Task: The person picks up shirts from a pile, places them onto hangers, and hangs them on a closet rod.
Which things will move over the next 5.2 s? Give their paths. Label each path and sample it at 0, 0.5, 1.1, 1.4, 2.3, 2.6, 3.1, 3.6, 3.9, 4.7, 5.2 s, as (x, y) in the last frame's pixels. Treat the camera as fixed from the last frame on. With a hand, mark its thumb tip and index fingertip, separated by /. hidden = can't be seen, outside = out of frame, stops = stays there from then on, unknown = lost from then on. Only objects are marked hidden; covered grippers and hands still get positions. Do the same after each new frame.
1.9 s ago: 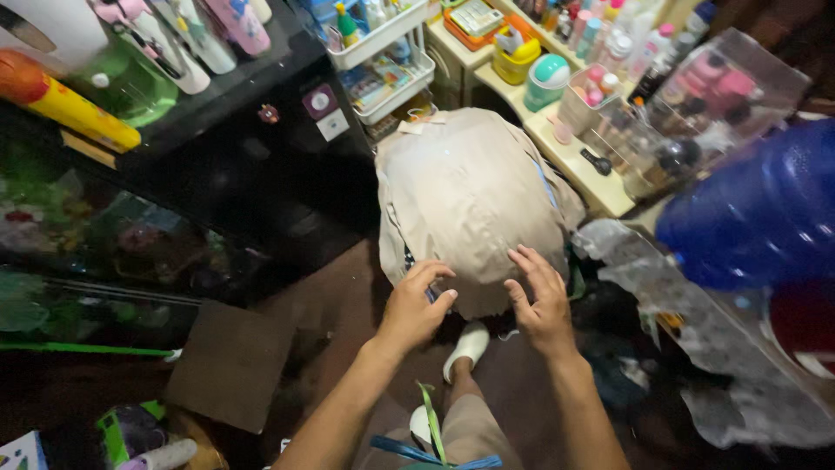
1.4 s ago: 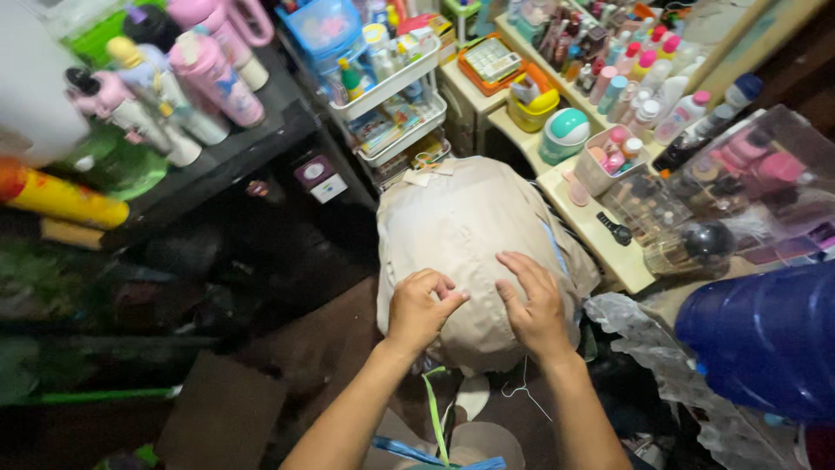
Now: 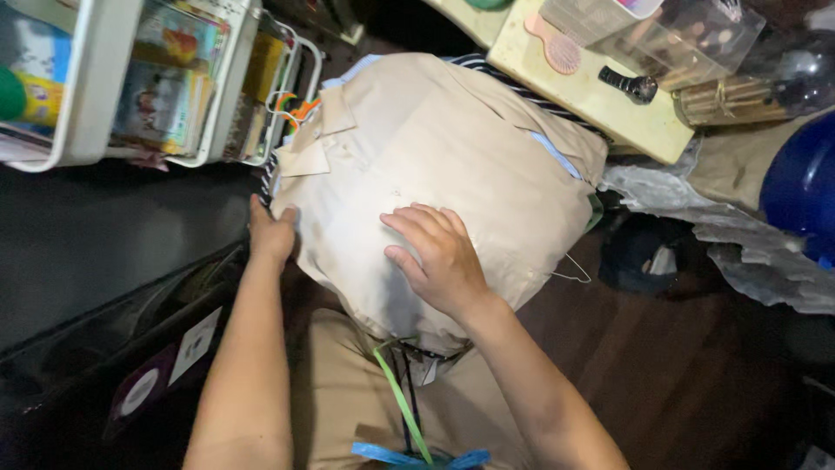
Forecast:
beige collared shirt on a white hanger: (431, 189) (434, 194) (499, 321) (545, 368) outside outside outside outside outside outside outside
left hand: (294, 207)/(249, 193) (302, 205)/(305, 210) (410, 393)/(406, 390) outside/(452, 469) outside outside outside outside outside outside outside
right hand: (390, 252)/(387, 220) (391, 250)/(387, 217) (560, 275)/(562, 261) (616, 396)/(629, 383) outside outside outside outside outside outside outside

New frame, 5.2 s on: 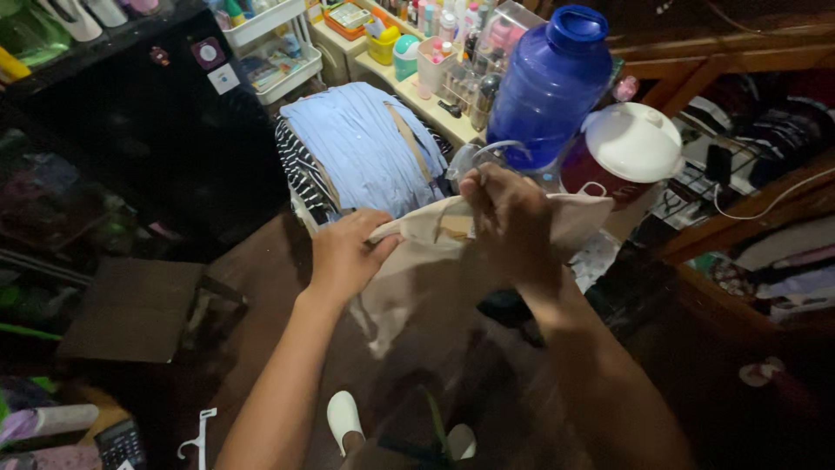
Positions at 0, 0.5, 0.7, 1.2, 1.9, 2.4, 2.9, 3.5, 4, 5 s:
beige collared shirt on a white hanger: (441, 261) (502, 240) (500, 240) (489, 230) (511, 233) (518, 234) (522, 232) (497, 260) (469, 192) (496, 158)
left hand: (399, 239)/(388, 225) (400, 261)/(398, 252) (409, 235)/(399, 162) (400, 225)/(399, 220) (421, 223)/(427, 224) (421, 228)/(416, 168) (410, 247)/(409, 209) (476, 168)/(468, 144) (378, 71)/(366, 107) (498, 163)/(506, 144)
right hand: (467, 177)/(472, 184) (605, 134)/(599, 136) (591, 156)/(591, 143) (636, 98)/(620, 124) (680, 97)/(662, 129) (715, 99)/(688, 127) (708, 106)/(686, 128) (530, 182)/(540, 143) (555, 247)/(558, 255) (413, 206)/(448, 177)

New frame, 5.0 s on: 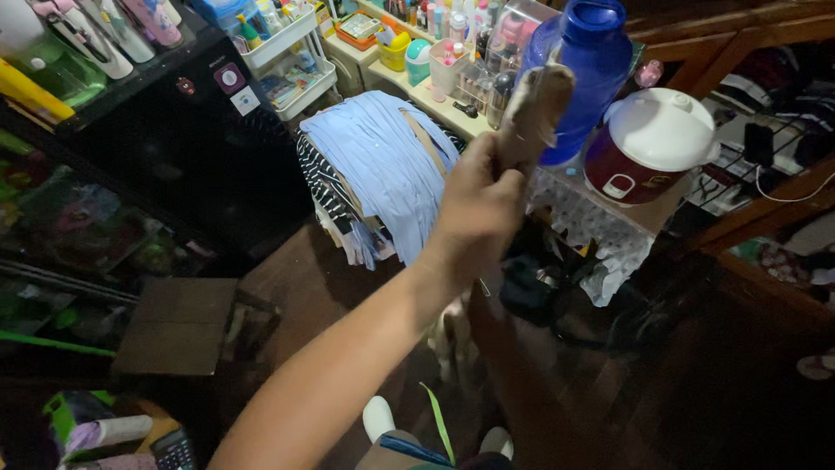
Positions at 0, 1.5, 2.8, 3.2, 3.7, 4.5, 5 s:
beige collared shirt on a white hanger: (519, 163) (529, 204) (536, 222) (580, 197) (526, 195) (626, 204) (640, 220)
left hand: (522, 169)/(529, 148) (451, 224)/(424, 191) (445, 185)/(444, 174) (421, 236)/(411, 216) (540, 211)/(513, 153) (597, 240)/(606, 220) (590, 249)/(595, 230)
right hand: (437, 217)/(471, 185) (602, 165)/(585, 130) (674, 188)/(656, 179) (765, 171)/(745, 142) (562, 215)/(550, 201) (666, 192)/(664, 164) (650, 226)/(643, 180)

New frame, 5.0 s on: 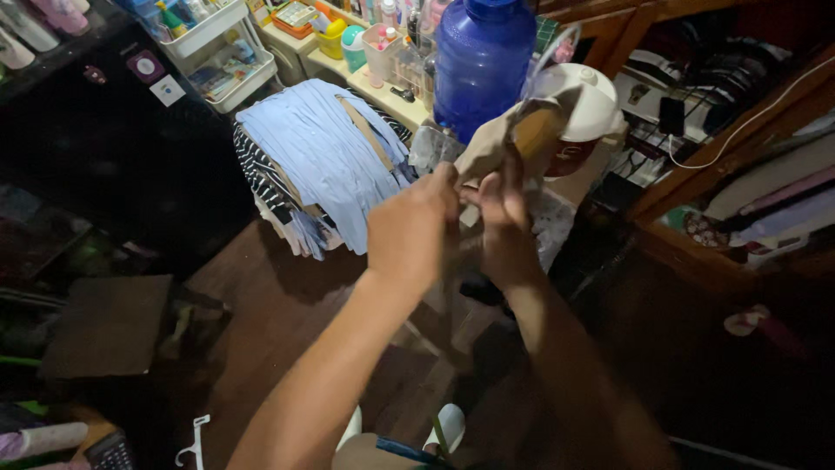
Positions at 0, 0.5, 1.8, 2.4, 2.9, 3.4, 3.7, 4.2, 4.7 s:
beige collared shirt on a white hanger: (493, 176) (473, 216) outside outside outside outside outside outside outside
left hand: (451, 206)/(453, 188) (412, 188)/(406, 174) outside outside outside outside outside outside outside
right hand: (497, 179)/(502, 141) (403, 260)/(424, 224) (566, 447)/(622, 431) outside outside outside outside outside outside

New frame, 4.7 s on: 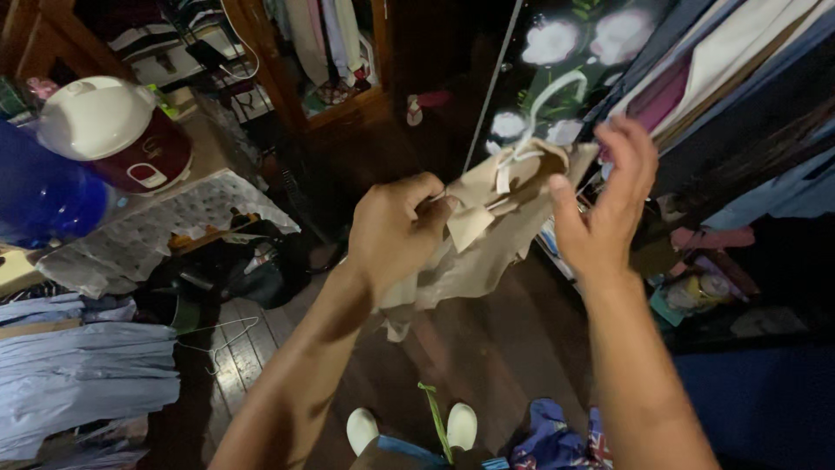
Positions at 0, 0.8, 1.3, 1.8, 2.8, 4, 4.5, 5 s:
beige collared shirt on a white hanger: (483, 242) (498, 271) (552, 273) (678, 297) outside outside outside outside
left hand: (450, 202)/(447, 201) (366, 247)/(362, 240) (483, 229)/(496, 192) (646, 256)/(641, 251) (823, 283)/outside outside outside outside
right hand: (560, 183)/(598, 146) (624, 171)/(633, 174) (696, 192)/(704, 193) outside outside outside outside outside

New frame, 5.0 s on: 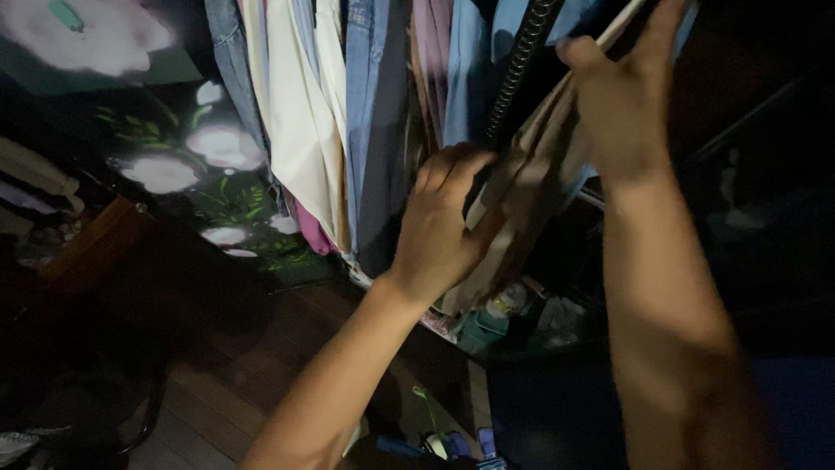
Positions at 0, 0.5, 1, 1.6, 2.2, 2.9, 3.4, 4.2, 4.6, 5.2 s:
beige collared shirt on a white hanger: (541, 176) (524, 176) (520, 193) (540, 182) (540, 182) (540, 182) hidden hidden hidden hidden
left hand: (503, 208)/(491, 152) (480, 204)/(466, 151) (474, 239)/(465, 189) (382, 295)/(356, 264) (166, 427)/(130, 406) outside outside outside outside outside
right hand: (579, 58)/outside (565, 53)/outside (535, 93)/(589, 25) (398, 277)/(418, 218) (221, 404)/(221, 350) outside outside outside outside outside

